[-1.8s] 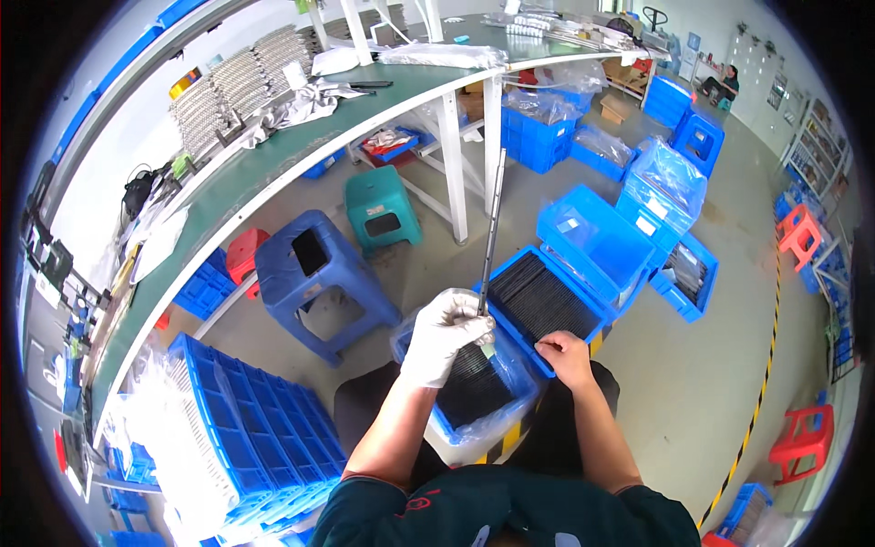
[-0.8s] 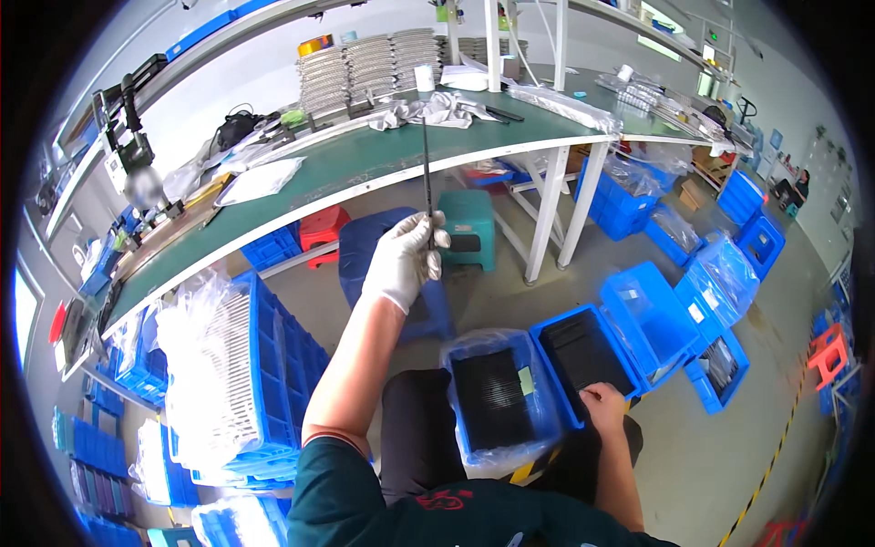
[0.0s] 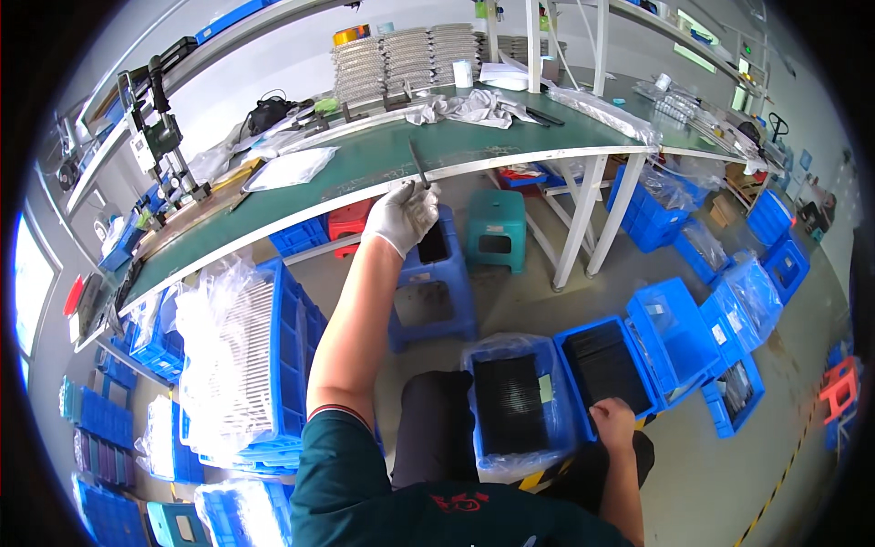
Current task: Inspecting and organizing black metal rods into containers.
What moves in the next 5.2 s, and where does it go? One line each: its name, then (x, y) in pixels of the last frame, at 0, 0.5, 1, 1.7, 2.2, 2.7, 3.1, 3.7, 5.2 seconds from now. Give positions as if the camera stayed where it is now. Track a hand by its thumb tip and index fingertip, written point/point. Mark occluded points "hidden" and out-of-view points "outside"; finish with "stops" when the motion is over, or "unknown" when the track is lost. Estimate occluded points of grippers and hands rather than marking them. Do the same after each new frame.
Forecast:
bundle of black metal rods: hidden hidden hidden hidden hidden hidden (490, 383) (494, 377) (549, 388)
small metal pin tool: hidden hidden hidden hidden (619, 374) (626, 390) (613, 399) (603, 403) hidden
left hand: (408, 181)/(424, 180) (414, 182)/(423, 179) (405, 177)/(401, 164) (473, 277)/(475, 268) (506, 402)/(506, 400) (490, 425)/(486, 412) (494, 398)/(496, 378) (499, 382)/(497, 381) (554, 378)/(566, 374)
right hand: (595, 409)/(598, 407) (592, 411)/(596, 409) (591, 410)/(595, 407) (597, 408)/(600, 406) (621, 375)/(625, 373) (626, 392)/(630, 385) (618, 404)/(621, 392) (608, 412)/(611, 395) (617, 383)/(623, 383)

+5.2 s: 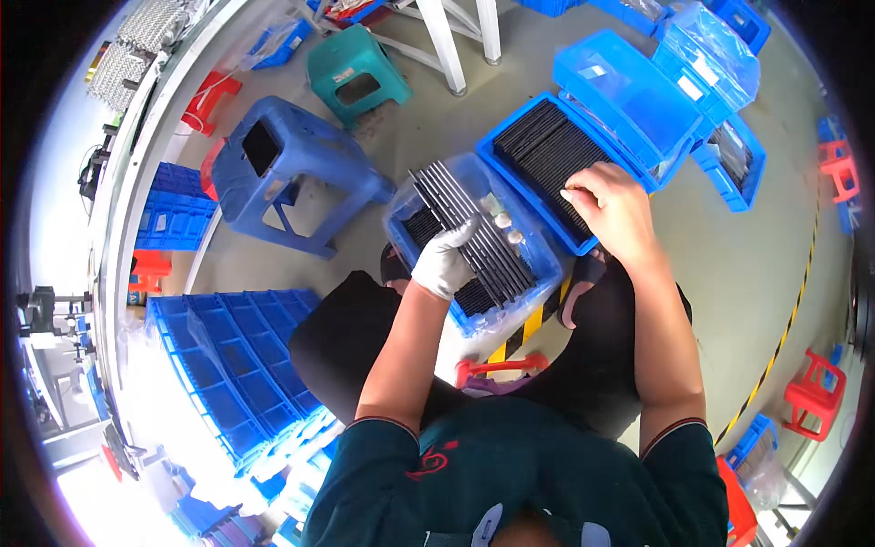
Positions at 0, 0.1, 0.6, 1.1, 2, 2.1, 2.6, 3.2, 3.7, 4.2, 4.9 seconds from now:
bundle of black metal rods: (473, 234) (473, 241) (516, 308) (502, 298) (433, 164) (434, 167) (436, 206) (479, 259) (486, 268) (478, 259) (477, 260)
small metal pin tool: hidden hidden (481, 238) (470, 210) (500, 142) (503, 134) (521, 96) (452, 174) (461, 178) (476, 171) (471, 171)
left hand: (472, 218)/(490, 204) (475, 226)/(496, 215) (520, 303)/(544, 307) (506, 278)/(537, 285) (413, 146)/(424, 121) (419, 151)/(426, 120) (434, 195)/(458, 158) (486, 262)/(521, 235) (492, 274)/(530, 248) (488, 263)/(522, 235) (489, 265)/(522, 237)
right hand: (569, 192)/(578, 190) (565, 186)/(572, 183) (484, 220)/(475, 222) (485, 190)/(476, 194) (534, 131)/(526, 134) (534, 137)/(528, 137) (542, 95)/(530, 85) (456, 184)/(450, 171) (460, 197)/(454, 177) (467, 186)/(462, 169) (462, 190)/(456, 172)

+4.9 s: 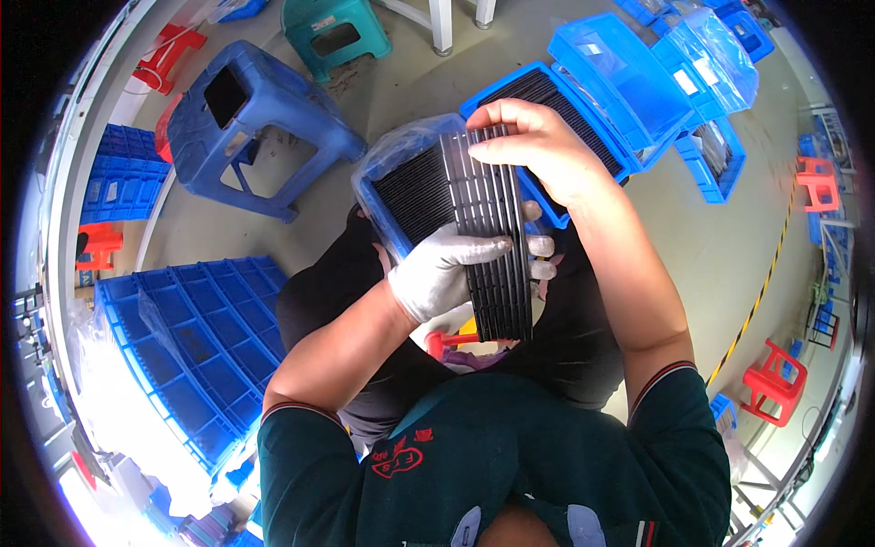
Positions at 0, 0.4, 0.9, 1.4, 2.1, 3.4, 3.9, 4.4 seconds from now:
bundle of black metal rods: (492, 232) (488, 230) (486, 230) (484, 227) (472, 208) (469, 195) (461, 191) (459, 190)
small metal pin tool: (485, 131) (495, 129) (490, 128) (494, 124) (513, 93) (463, 165) (481, 148) (467, 164)
left hand: (510, 239)/(537, 210) (504, 236)/(531, 204) (508, 237)/(529, 206) (504, 235)/(525, 201) (493, 212)/(511, 178) (484, 192)/(495, 176) (482, 188)/(498, 166) (478, 192)/(494, 174)
right hand: (476, 151)/(465, 130) (490, 144)/(478, 125) (477, 149)/(472, 128) (477, 142)/(478, 122) (530, 102)/(512, 89) (474, 172)/(467, 158) (484, 150)/(485, 136) (470, 165)/(476, 154)

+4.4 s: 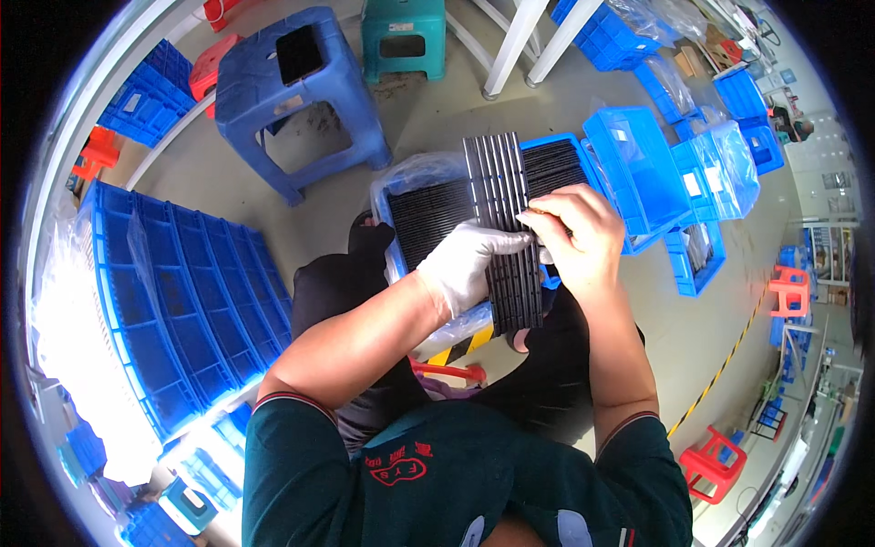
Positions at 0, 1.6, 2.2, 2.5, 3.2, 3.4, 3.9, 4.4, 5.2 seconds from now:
small metal pin tool: (528, 211) (531, 210) (506, 221) (509, 217) (515, 213) (493, 224) (512, 216) (504, 214) (512, 210)
right hand: (529, 212)/(539, 205) (532, 215)/(539, 206) (513, 224)/(520, 215) (514, 221)/(521, 213) (518, 217)/(522, 205) (506, 228)/(510, 219) (516, 220)/(520, 210) (511, 218)/(511, 207) (516, 213)/(519, 204)

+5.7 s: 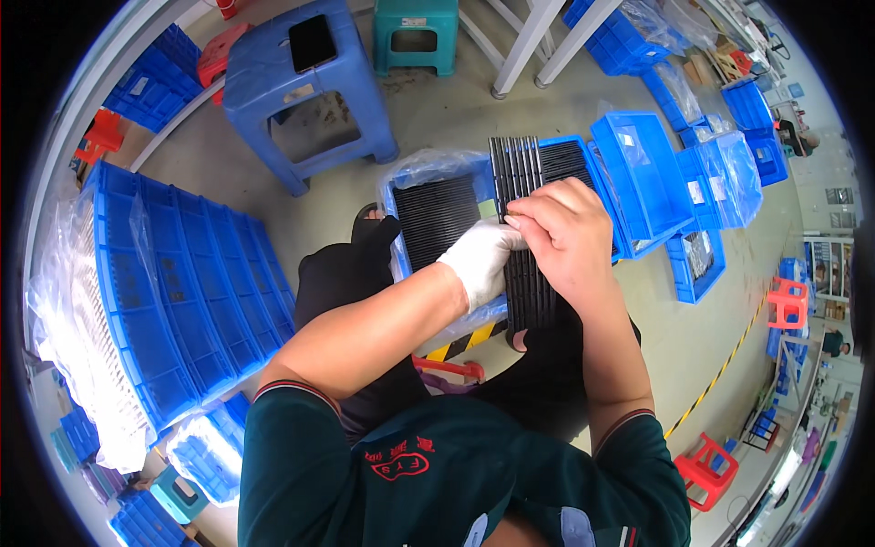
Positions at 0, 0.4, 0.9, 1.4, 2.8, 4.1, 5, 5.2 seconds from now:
bundle of black metal rods: (525, 231) (524, 231) (525, 231) (521, 223) (496, 195) stops
small metal pin tool: (510, 213) (507, 209) (501, 213) (511, 209) (541, 207) (525, 211) stops
left hand: (536, 231)/(544, 224) (534, 226)/(543, 220) (525, 217)/(536, 215) (533, 223)/(541, 215) (506, 173)/(515, 165) stops
right hand: (520, 217)/(523, 208) (517, 212)/(516, 202) (511, 216)/(508, 209) (521, 217)/(517, 205) (544, 213)/(550, 203) (534, 217)/(531, 208) (532, 215)/(535, 204) (526, 214)/(529, 203)

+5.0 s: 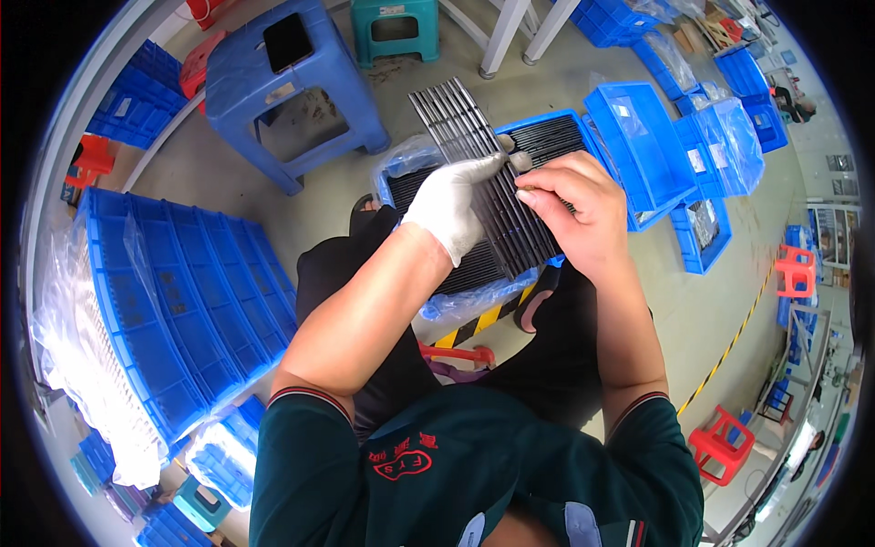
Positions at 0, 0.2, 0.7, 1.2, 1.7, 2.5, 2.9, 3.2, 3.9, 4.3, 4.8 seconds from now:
small metal pin tool: (521, 189) (515, 189) (510, 193) (509, 194) (498, 200) (507, 195) (498, 200) (494, 205) stops
right hand: (526, 193)/(527, 182) (520, 193)/(521, 182) (516, 198)/(516, 188) (516, 197)/(513, 187) (507, 205)/(503, 193) (511, 199)/(511, 190) (508, 201)/(504, 189) (507, 206)/(504, 196) (504, 206)/(505, 196) (504, 207)/(502, 197) (504, 215)/(501, 206)

